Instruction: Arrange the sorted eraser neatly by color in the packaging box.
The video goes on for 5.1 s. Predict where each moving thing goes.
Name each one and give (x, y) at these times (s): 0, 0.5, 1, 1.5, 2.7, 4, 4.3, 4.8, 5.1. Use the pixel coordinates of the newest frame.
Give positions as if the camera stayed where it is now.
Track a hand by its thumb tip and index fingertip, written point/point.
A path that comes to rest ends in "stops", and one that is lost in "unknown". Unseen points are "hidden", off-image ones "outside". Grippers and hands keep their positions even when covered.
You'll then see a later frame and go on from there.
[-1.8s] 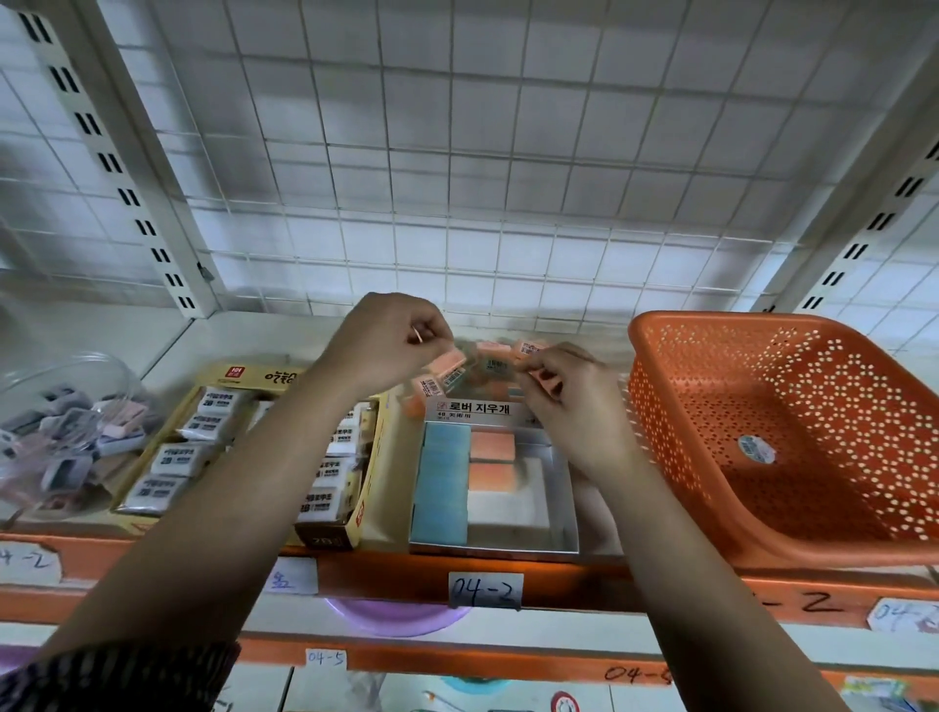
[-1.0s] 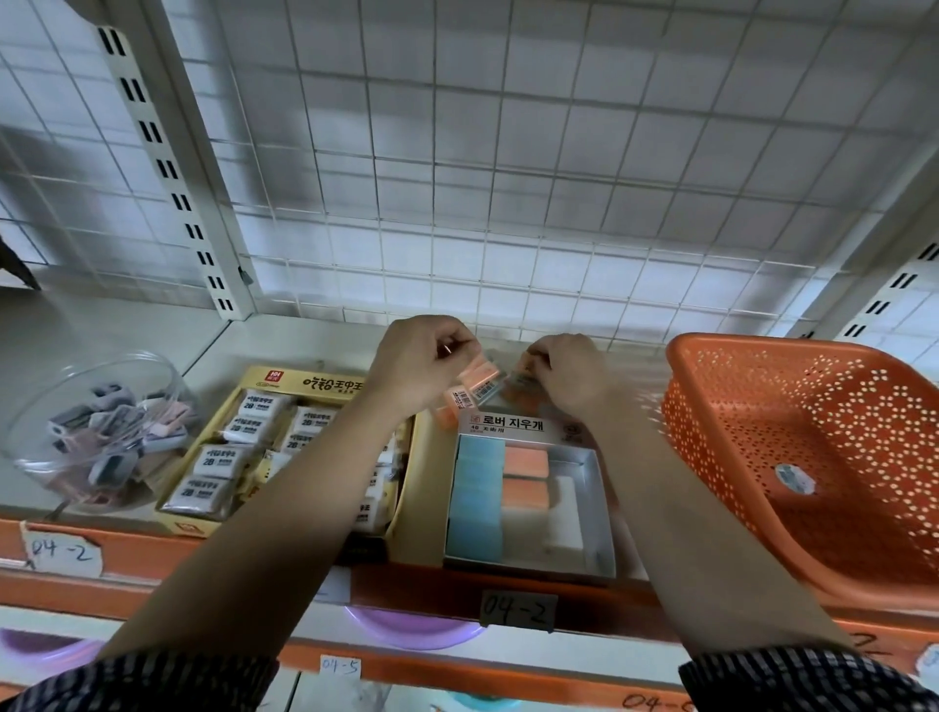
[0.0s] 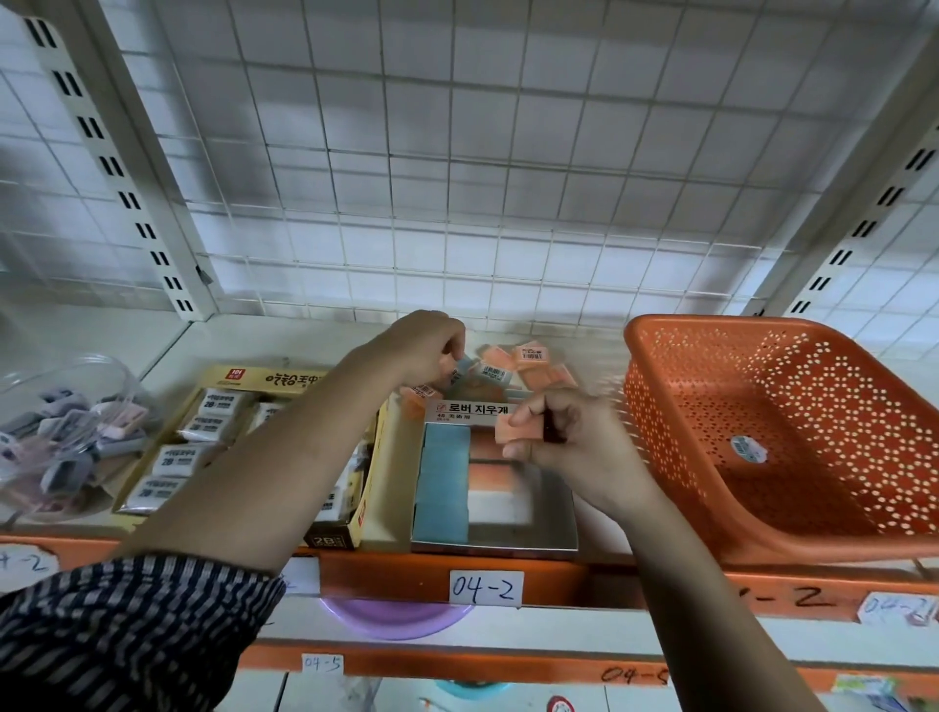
orange eraser: (518, 427) (507, 471) (491, 505) (488, 503) hidden (490, 505) stops
orange eraser: (446, 363) (442, 367) (437, 377) (442, 381) (498, 526) (490, 532) stops
orange eraser: (547, 377) (547, 377) (547, 377) (547, 377) (547, 377) (537, 359) (538, 365) (550, 398) (543, 411)
left hand: (448, 375)/(458, 357) (464, 353)/(437, 356) (435, 365)/(426, 360) (443, 375)/(446, 359) (508, 523)/(536, 522) (448, 352)/(456, 352) (479, 344)/(487, 344) (496, 352)/(508, 344) (498, 347)/(494, 347)
right hand: (504, 459)/(512, 426) (513, 482)/(521, 461) (500, 492)/(497, 486) (487, 492)/(490, 474) (555, 430)/(544, 418) (527, 350)/(534, 346) (533, 365)/(540, 357) (539, 422)/(555, 415) (539, 430)/(549, 406)

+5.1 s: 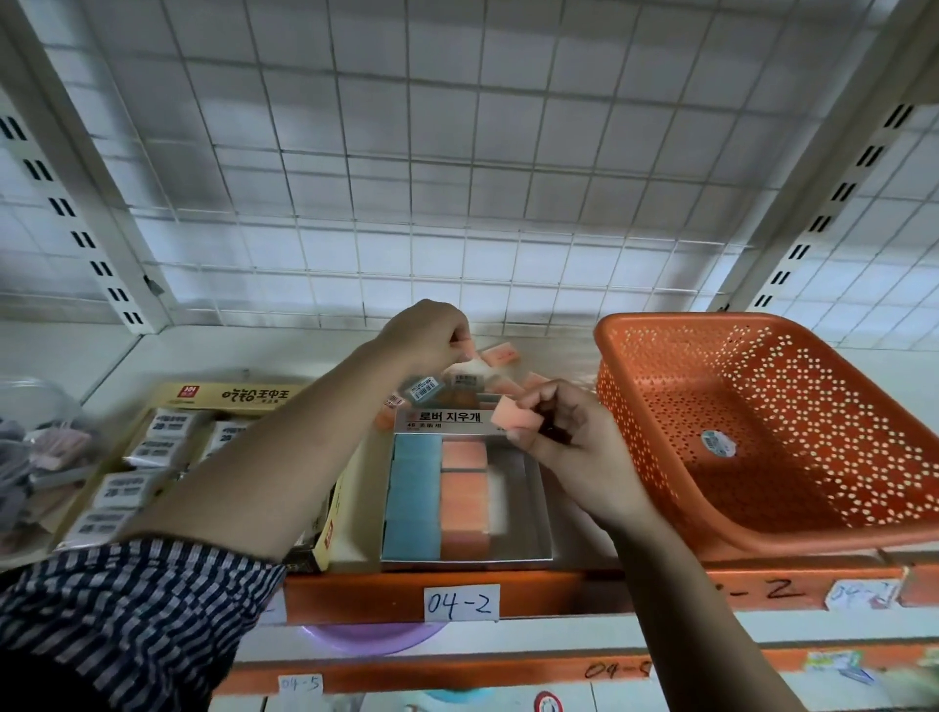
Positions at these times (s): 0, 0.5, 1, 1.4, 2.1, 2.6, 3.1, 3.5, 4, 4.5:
orange eraser: (515, 417) (517, 431) (501, 453) (505, 454) stops
orange eraser: (465, 349) (440, 361) (415, 351) (418, 354) (424, 358) (454, 360) (512, 448) (516, 482) (515, 489) (508, 484)
left hand: (468, 351)/(465, 351) (451, 369)/(440, 369) (424, 353)/(413, 357) (429, 359)/(420, 366) (434, 361)/(424, 366) (459, 388)/(474, 336) (506, 468)/(512, 441) (512, 485)/(521, 466) (512, 484)/(527, 473) (467, 388)/(479, 379)
right hand: (511, 436)/(521, 412) (516, 425)/(508, 410) (507, 439)/(518, 438) (513, 445)/(524, 437) (520, 457)/(520, 436) (525, 396)/(524, 413) (529, 397)/(524, 411) (532, 398)/(520, 406) (534, 398)/(525, 412) (525, 380)/(516, 379)

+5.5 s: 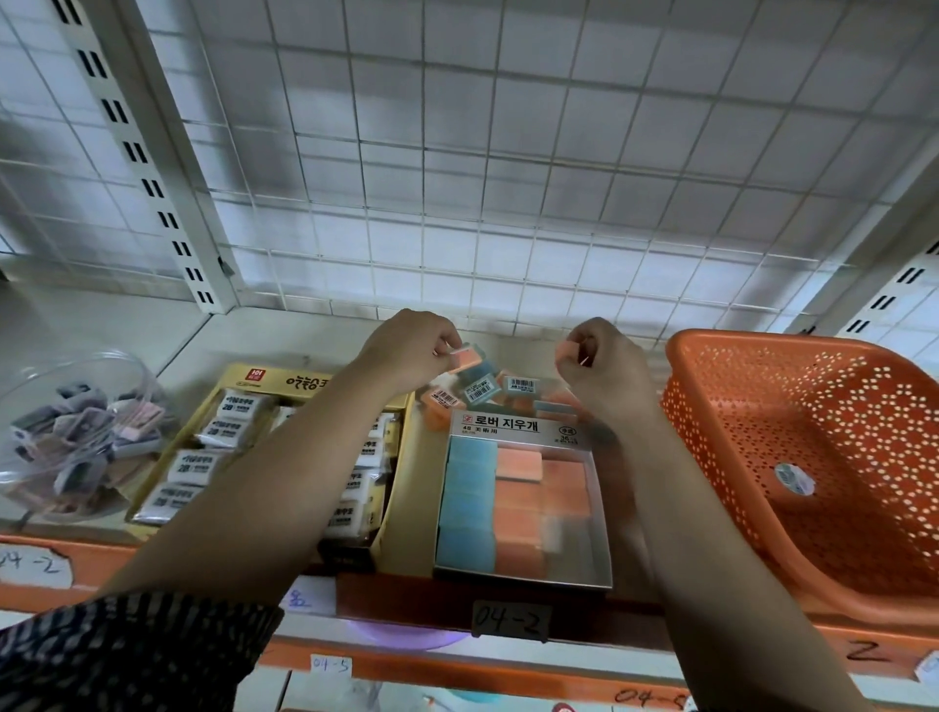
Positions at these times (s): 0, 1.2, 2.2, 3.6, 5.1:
orange eraser: (568, 351) (572, 520) (569, 534) stops
orange eraser: (464, 358) (496, 363) (510, 368) (581, 561) (571, 566)
left hand: (455, 358)/(457, 346) (499, 377)/(497, 365) (509, 387)/(517, 360) (584, 565)/(586, 553) (474, 340)/(477, 344)
right hand: (565, 351)/(568, 342) (570, 512)/(580, 506) (579, 458)/(571, 453) (588, 433)/(577, 430) (608, 391)/(597, 365)

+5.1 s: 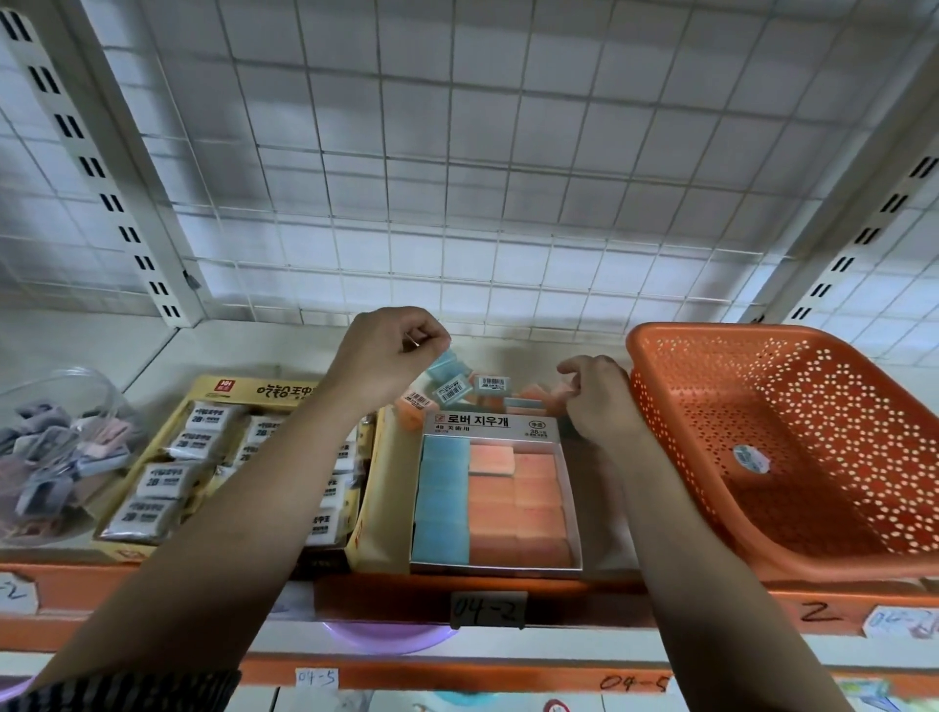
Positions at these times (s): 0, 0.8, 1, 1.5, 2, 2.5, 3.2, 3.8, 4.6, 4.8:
orange eraser: (566, 389) (591, 383) (581, 384) (530, 441) (492, 489) stops
orange eraser: (537, 393) (544, 387) (542, 383) (489, 352) (440, 376) (465, 380) (498, 432) (495, 507) (495, 514) (494, 515)
left hand: (443, 341)/(447, 344) (553, 398)/(553, 392) (550, 398)/(544, 395) (492, 344)/(485, 344) (441, 368)/(444, 367) (460, 403)/(467, 365) (504, 449)/(523, 425) (505, 518)/(526, 494) (502, 514)/(527, 496) (505, 509)/(530, 483)
right hand: (576, 385)/(564, 360) (587, 382)/(586, 363) (578, 388)/(571, 376) (530, 438)/(540, 426) (494, 488)/(500, 474) (489, 483)/(493, 471) (549, 423)/(545, 421) (549, 429)/(544, 425) (549, 429)/(543, 423) (552, 408)/(544, 401)

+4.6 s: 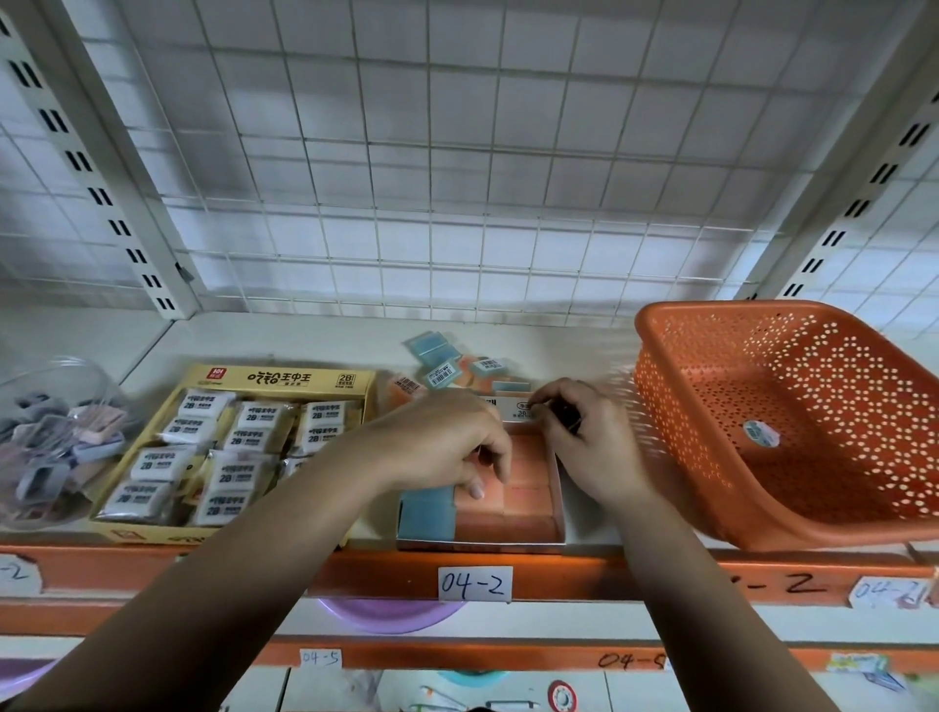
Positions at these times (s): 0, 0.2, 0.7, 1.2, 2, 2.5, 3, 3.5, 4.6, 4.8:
orange eraser: (406, 386) (406, 386) (406, 386) (400, 378) (506, 395) (514, 411) (504, 446) (486, 524) stops
orange eraser: (399, 401) (399, 401) (399, 401) (399, 401) (405, 392) (421, 362) (428, 384) (427, 379) (469, 387) (510, 410)
left hand: (489, 492)/(513, 475) (491, 487)/(516, 462) (390, 338)/(402, 338) (358, 326)/(366, 325) (420, 391)/(423, 391) (431, 348)/(433, 342) (435, 369)/(441, 366) (431, 368)/(439, 364) (483, 392)/(491, 366) (513, 398)/(514, 388)
right hand: (537, 409)/(531, 403) (539, 388)/(530, 382) (441, 361)/(431, 352) (403, 385)/(384, 366) (513, 394)/(509, 377) (519, 432)/(520, 393) (510, 470)/(515, 423) (496, 513)/(488, 508) (565, 404)/(555, 385) (571, 407)/(557, 387)

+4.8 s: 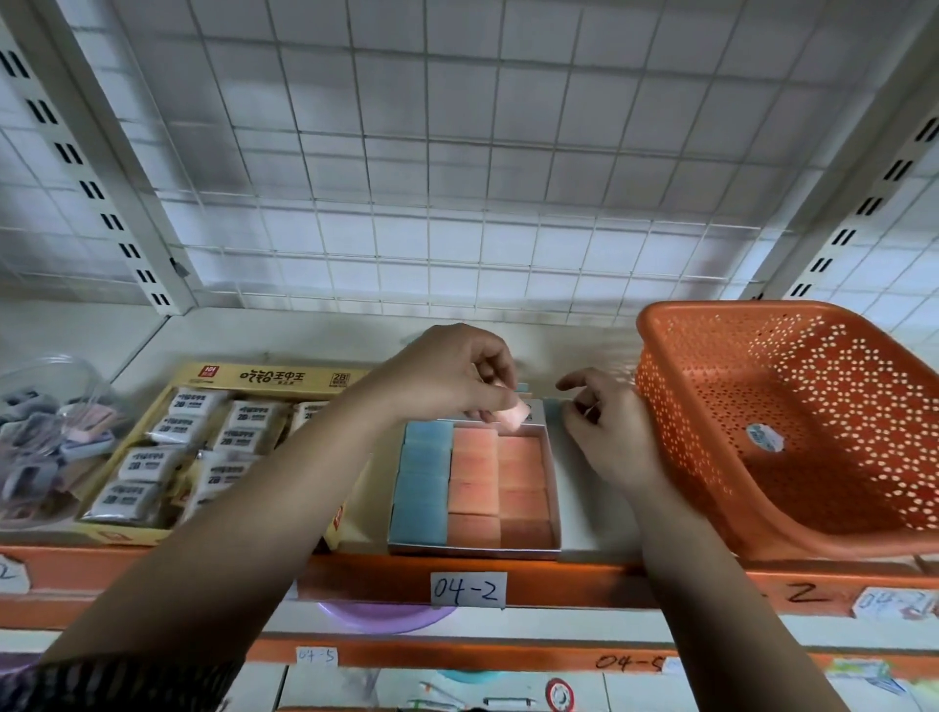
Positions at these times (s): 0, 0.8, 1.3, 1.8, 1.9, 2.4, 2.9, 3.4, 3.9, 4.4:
orange eraser: (508, 413) (521, 447) stops
orange eraser: hidden hidden hidden (478, 380) (478, 380) (475, 360) (487, 342) (560, 372) (572, 387) (574, 395)
orange eraser: hidden hidden hidden hidden hidden hidden (487, 382) (505, 382) (524, 382) (507, 375)
left hand: (511, 401)/(512, 390) (531, 442)/(525, 431) (509, 381)/(489, 378) (437, 329)/(433, 336) (430, 324)/(427, 332) (424, 320)/(421, 328) (429, 295)/(427, 309) (515, 375)/(516, 384) (538, 381)/(529, 397) (523, 372)/(520, 383)
right hand: (571, 409)/(557, 389) (566, 411)/(553, 392) (565, 392)/(557, 382) (498, 368)/(499, 375) (496, 358)/(495, 362) (453, 375)/(449, 351) (480, 343)/(485, 328) (560, 375)/(562, 357) (570, 393)/(570, 369) (575, 398)/(567, 369)

